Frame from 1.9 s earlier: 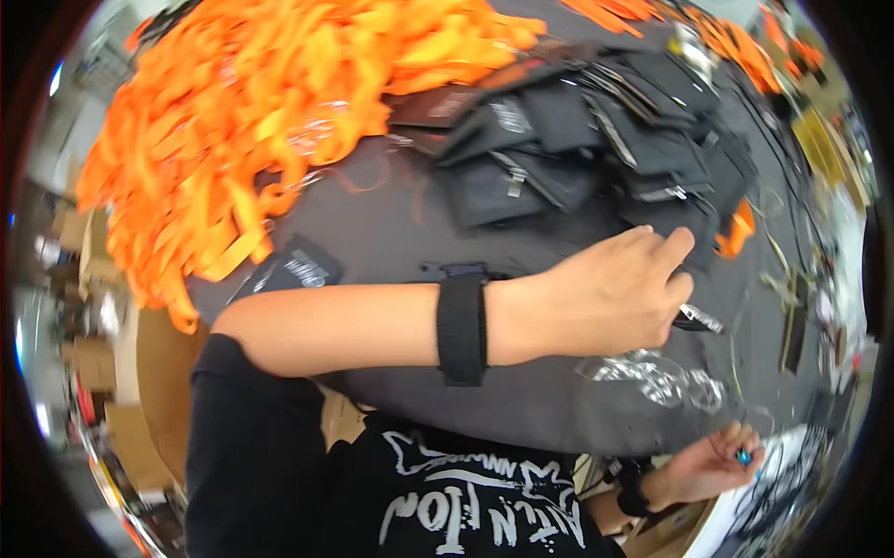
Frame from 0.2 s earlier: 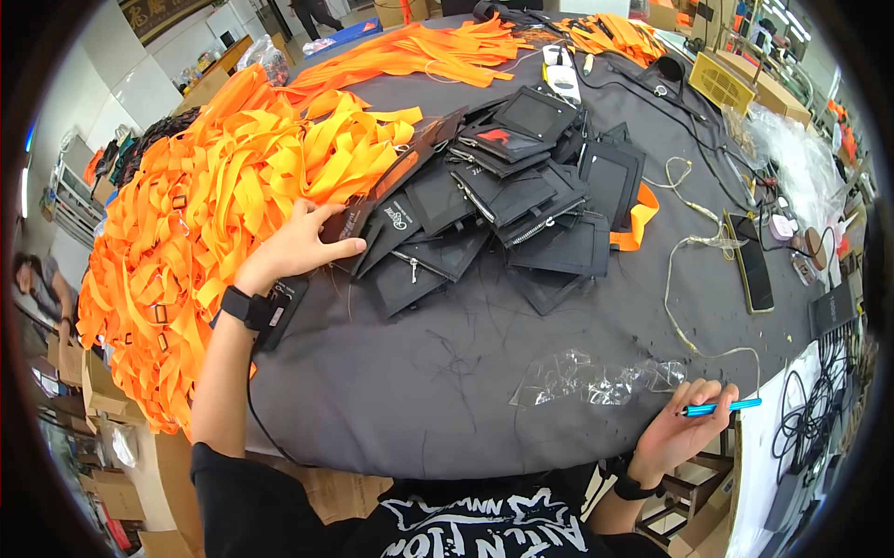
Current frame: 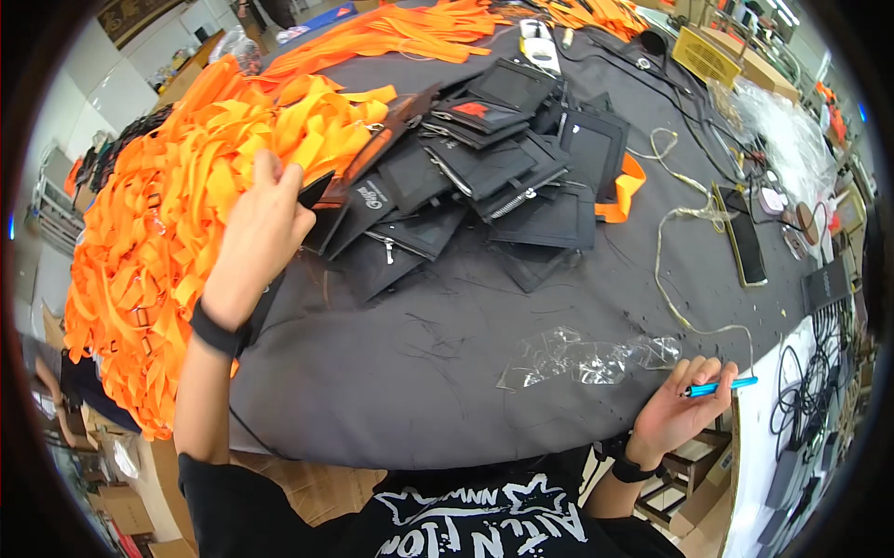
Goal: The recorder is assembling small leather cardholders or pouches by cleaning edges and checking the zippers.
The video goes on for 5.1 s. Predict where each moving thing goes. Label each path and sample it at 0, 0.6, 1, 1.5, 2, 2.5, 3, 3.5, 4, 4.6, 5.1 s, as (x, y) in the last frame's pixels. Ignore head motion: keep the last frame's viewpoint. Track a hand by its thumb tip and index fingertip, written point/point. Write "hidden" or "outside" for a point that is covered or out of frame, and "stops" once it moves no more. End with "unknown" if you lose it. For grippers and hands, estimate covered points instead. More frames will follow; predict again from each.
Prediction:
blue corded thread-burning pen: (719, 386) (719, 385) (713, 377) (716, 356) (632, 363) (608, 339) (604, 338) (623, 345) (611, 338) (610, 339) (659, 376)
black leather zip cardholder: (310, 195) (487, 335) (491, 310) (500, 326) (489, 347) (491, 338) (487, 341) (477, 334) (477, 334) (476, 328) (569, 358)
left hand: (293, 209)/(289, 187) (522, 411)/(522, 342) (534, 356)/(531, 333) (526, 311)/(524, 306) (522, 326)/(519, 324) (551, 317)/(532, 320) (550, 319)/(529, 324) (528, 288)/(509, 292) (451, 261)/(414, 268) (429, 272)/(391, 272) (485, 319)/(471, 312)
right hand: (734, 375)/(722, 370) (730, 374)/(720, 369) (722, 366)/(713, 363) (726, 343)/(715, 343) (632, 353)/(639, 346) (618, 328)/(614, 319) (609, 328)/(610, 318) (635, 335)/(626, 323) (614, 331)/(613, 315) (616, 330)/(614, 314) (681, 364)/(669, 349)

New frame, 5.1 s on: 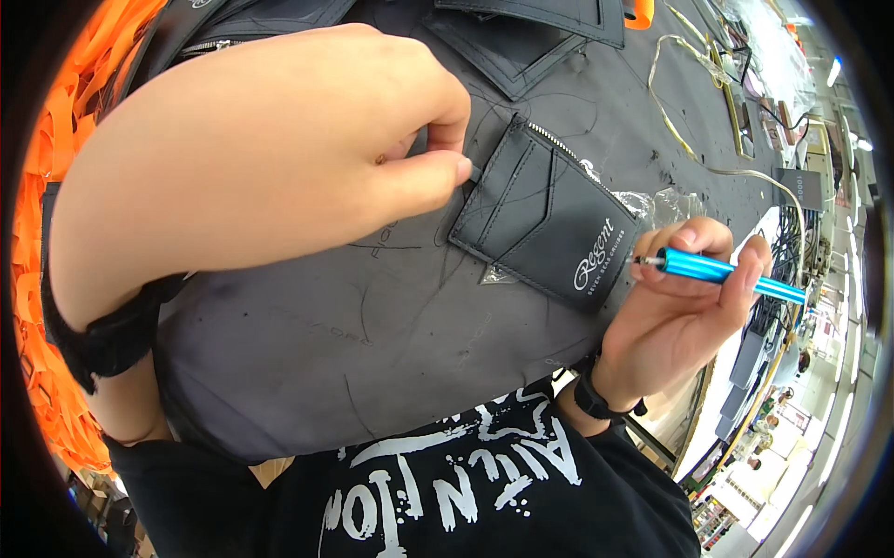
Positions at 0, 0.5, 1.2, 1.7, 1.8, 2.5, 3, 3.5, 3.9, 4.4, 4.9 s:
blue corded thread-burning pen: (729, 275) (669, 253) (658, 251) (632, 241) (629, 241) (641, 241) (705, 252) (689, 246) (669, 239) (658, 241) (659, 241)
black leather zip cardholder: (548, 216) (552, 207) (541, 206) (536, 197) (535, 194) (543, 196) (566, 254) (565, 282) stops
left hand: (439, 168)/(403, 156) (468, 212)/(431, 179) (468, 213)/(485, 168) (432, 222)/(444, 194) (422, 213)/(432, 188) (446, 143)/(473, 109) (480, 260)/(474, 210) (485, 252)/(503, 198) (474, 244)/(460, 224) (485, 258)/(463, 241) (482, 271)/(461, 248)
right hand: (764, 268)/(743, 238) (700, 232)/(673, 209) (696, 233)/(667, 207) (633, 228)/(631, 195) (625, 230)/(627, 194) (649, 229)/(638, 191) (727, 232)/(704, 211) (720, 230)/(695, 203) (682, 226)/(671, 206) (665, 228)/(664, 207) (667, 227)/(666, 206)

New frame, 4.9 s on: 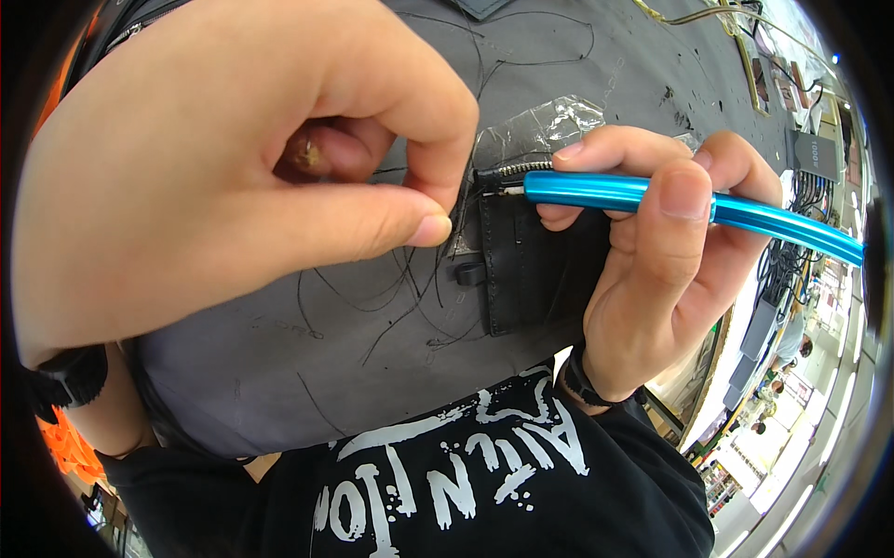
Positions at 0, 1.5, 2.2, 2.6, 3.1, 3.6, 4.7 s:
blue corded thread-burning pen: (690, 202) (786, 285) (719, 262) (721, 264) (722, 246) (709, 248) (699, 260)
black leather zip cardholder: (555, 251) (600, 218) (605, 182) (601, 184) (593, 173) (594, 181) (592, 181)
left hand: (440, 247)/(405, 219) (526, 170)/(509, 120) (415, 223)/(403, 157) (484, 257)/(444, 223) (428, 218)/(437, 201) (461, 236)/(478, 227) unknown
right hand: (705, 183)/(694, 153) (815, 272)/(798, 250) (748, 251)/(712, 221) (758, 246)/(725, 225) (720, 225)/(711, 195) (710, 232)/(703, 187) (695, 233)/(692, 187)

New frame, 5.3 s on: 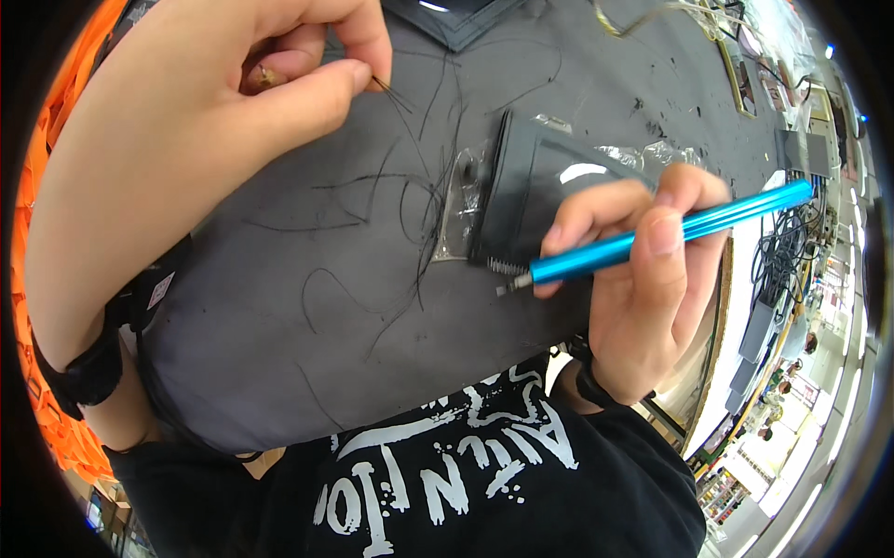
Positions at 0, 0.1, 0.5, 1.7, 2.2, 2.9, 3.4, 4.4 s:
blue corded thread-burning pen: (670, 232) (659, 261) (682, 202) (733, 257) (730, 259) (688, 233) (686, 237) (710, 254)
black leather zip cardholder: (559, 202) (556, 252) (550, 264) (558, 220) (451, 174) (466, 178) (465, 181) (386, 27)
left hand: (330, 91)/(338, 92) (325, 93)/(344, 80) (416, 202)/(439, 164) (439, 363)/(541, 262) (466, 298)/(498, 242) (464, 296)/(494, 268) (457, 304)/(489, 280) (256, 177)/(262, 54)
right hand: (680, 219)/(652, 182) (657, 255)/(636, 217) (691, 182)/(669, 146) (777, 240)/(759, 217) (759, 233)/(743, 217) (652, 206)/(664, 194) (649, 211)/(665, 192) (721, 233)/(695, 214)

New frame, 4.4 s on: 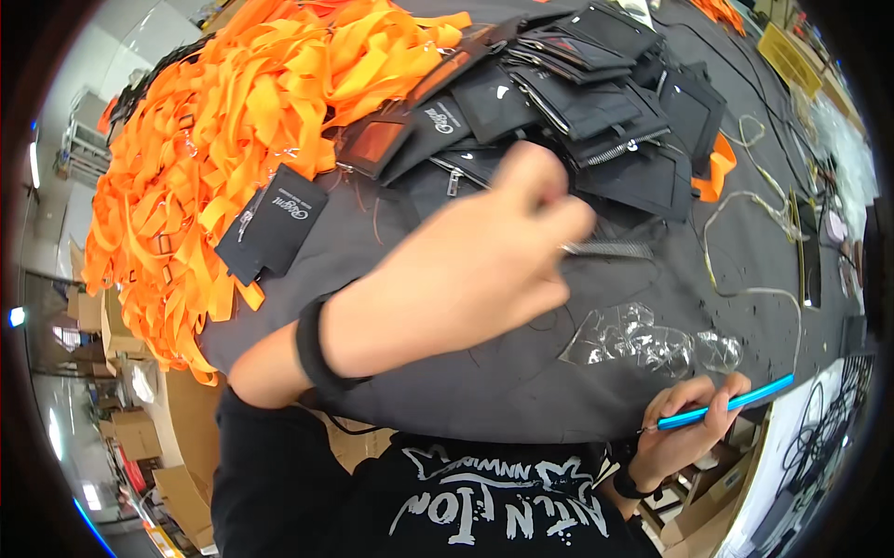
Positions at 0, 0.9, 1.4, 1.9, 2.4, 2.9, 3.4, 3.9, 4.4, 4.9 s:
blue corded thread-burning pen: (724, 406) (727, 411) (729, 406) (719, 369) (691, 345) (683, 345) (698, 356) (724, 394) (646, 366) (630, 370)
black leather zip cardholder: (374, 142) (363, 115) (549, 335) (544, 342) (554, 343) (560, 344) (536, 322) (536, 322) (598, 342) (595, 338)
left hand: (523, 280)/(548, 235) (335, 129)/(332, 110) (550, 303)/(579, 281) (574, 323)/(585, 312) (572, 341)/(573, 328) (601, 349)/(574, 321) (510, 242)/(500, 241) (534, 313)/(539, 300) (506, 352)/(522, 344) (488, 342)/(510, 331)
right hand: (731, 390)/(724, 380) (734, 399)/(728, 392) (738, 392)/(733, 383) (729, 349)/(720, 342) (683, 335)/(689, 321) (683, 336)/(690, 317) (714, 344)/(710, 326) (756, 387)/(740, 364) (642, 358)/(646, 340) (603, 356)/(627, 343)

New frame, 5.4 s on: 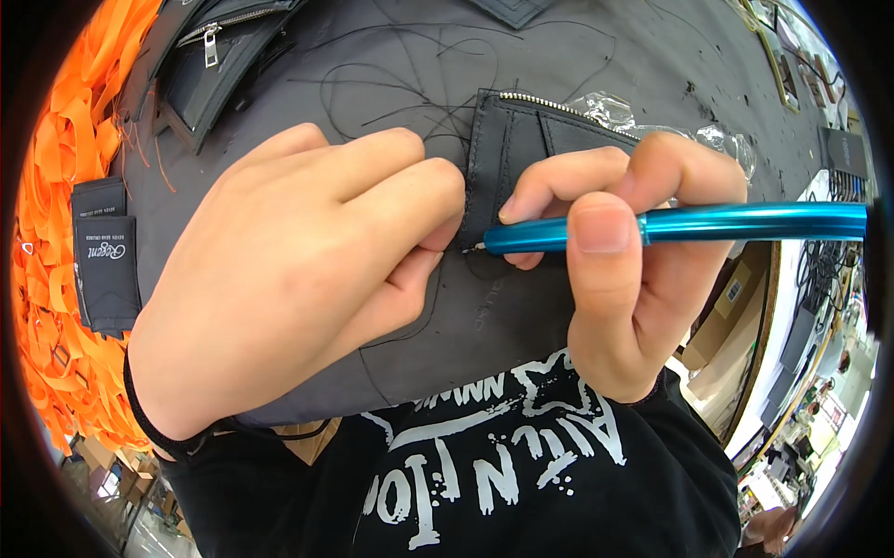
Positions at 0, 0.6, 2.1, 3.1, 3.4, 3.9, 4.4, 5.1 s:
blue corded thread-burning pen: (659, 226) (689, 222) (697, 143) (656, 140) (657, 141) (689, 145) (655, 137) (656, 135)
black leather zip cardholder: (548, 174) (547, 183) (528, 216) (525, 204) (523, 204) (526, 206) (519, 211) (519, 210)
left hand: (392, 260)/(410, 236) (361, 202)/(375, 174) (382, 176)/(401, 166) (377, 187)/(399, 180) (374, 183)/(390, 176) (396, 168)/(380, 143) (396, 195)/(376, 172) unknown
right hand: (591, 208)/(626, 170) (613, 209)/(632, 176) (644, 121)/(661, 107) (622, 140)/(644, 109) (632, 126)/(644, 108) (699, 124)/(681, 106) (621, 122)/(635, 99) (619, 117)/(637, 94)

